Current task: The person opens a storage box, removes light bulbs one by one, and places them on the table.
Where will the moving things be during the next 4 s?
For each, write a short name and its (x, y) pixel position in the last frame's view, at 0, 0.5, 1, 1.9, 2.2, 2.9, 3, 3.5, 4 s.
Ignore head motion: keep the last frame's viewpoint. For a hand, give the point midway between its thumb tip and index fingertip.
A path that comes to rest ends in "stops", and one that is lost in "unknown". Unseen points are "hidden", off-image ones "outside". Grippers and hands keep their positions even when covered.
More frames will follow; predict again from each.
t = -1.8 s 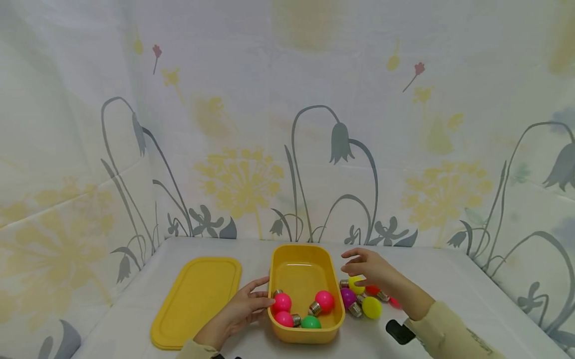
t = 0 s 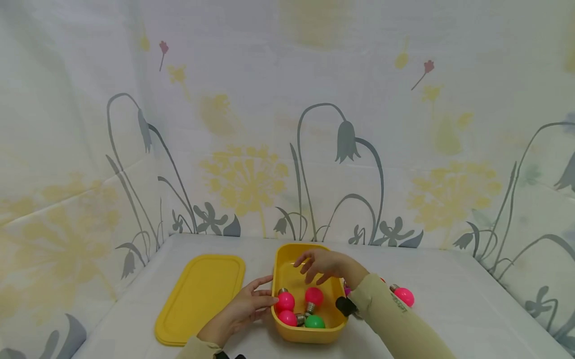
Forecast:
pink light bulb: (314, 298) (329, 309) (324, 315) (310, 298) (314, 288) (347, 290) (353, 291) (381, 300) (396, 310)
right hand: (302, 273) (320, 301) (324, 310) (309, 296) (312, 288) (342, 289) (348, 290) (378, 297) (395, 307)

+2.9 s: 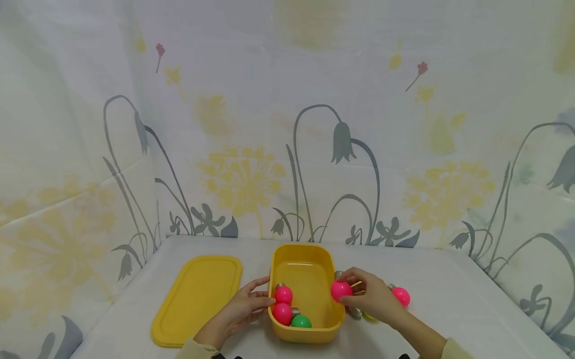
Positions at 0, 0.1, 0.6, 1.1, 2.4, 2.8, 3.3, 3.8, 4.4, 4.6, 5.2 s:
pink light bulb: (341, 289) (347, 290) (374, 299) (390, 310) stops
right hand: (339, 289) (345, 290) (374, 297) (391, 307) (389, 295) (379, 288) (362, 280) (343, 272) (320, 265) (312, 260) (291, 256)

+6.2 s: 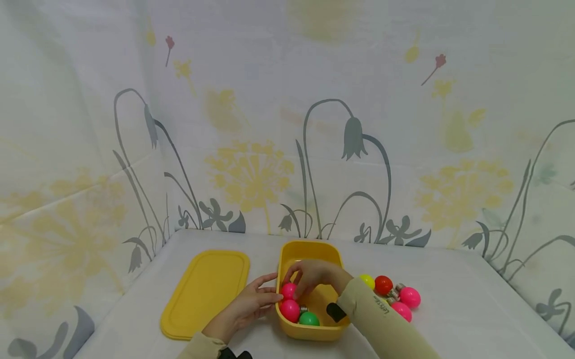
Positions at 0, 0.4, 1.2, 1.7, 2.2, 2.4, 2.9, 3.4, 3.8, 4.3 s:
pink light bulb: (290, 291) (289, 288) (293, 274) (302, 264) (320, 268) (327, 267) (346, 274) (360, 281) (373, 287) (387, 293)
right hand: (293, 290) (292, 287) (296, 274) (304, 264) (322, 266) (329, 266) (348, 273) (362, 279) (374, 285) (388, 291)

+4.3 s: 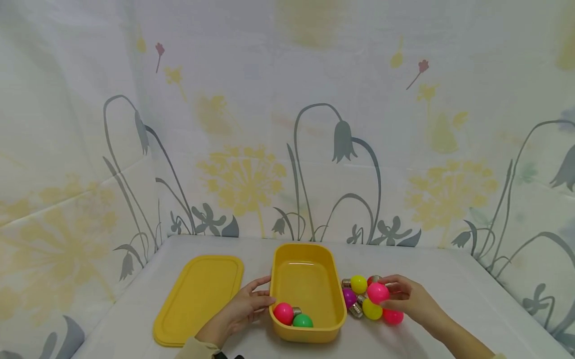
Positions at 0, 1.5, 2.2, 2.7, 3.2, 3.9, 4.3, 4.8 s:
pink light bulb: (378, 292) (415, 306) (410, 314) stops
right hand: (379, 291) (414, 303) (413, 310) (417, 310) unknown

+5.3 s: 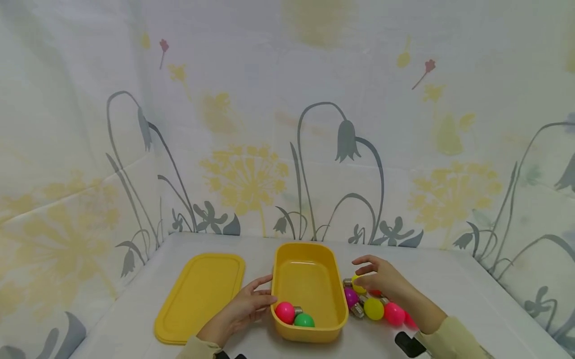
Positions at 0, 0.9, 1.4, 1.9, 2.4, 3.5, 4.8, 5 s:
pink light bulb: (285, 312) (285, 312) (285, 312) (285, 312) (285, 311) (291, 308) (315, 273) (322, 273)
right hand: (354, 272) (312, 252) (293, 258) (290, 292) (290, 305) (294, 302) (316, 271) (322, 269)

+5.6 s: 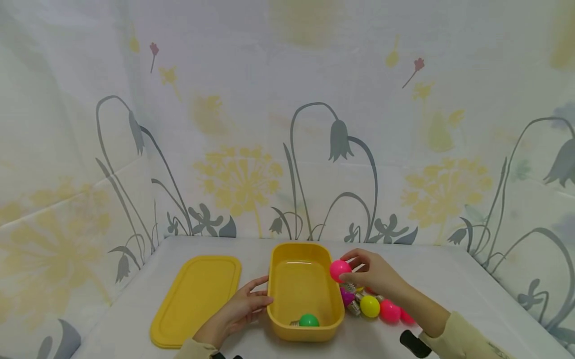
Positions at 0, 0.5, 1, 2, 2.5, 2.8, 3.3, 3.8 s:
pink light bulb: (341, 272) (360, 276) (381, 280) (419, 290) (426, 298) (426, 302) stops
right hand: (341, 268) (360, 270) (381, 275) (419, 282) (427, 289) (428, 294) (428, 294) (427, 282)

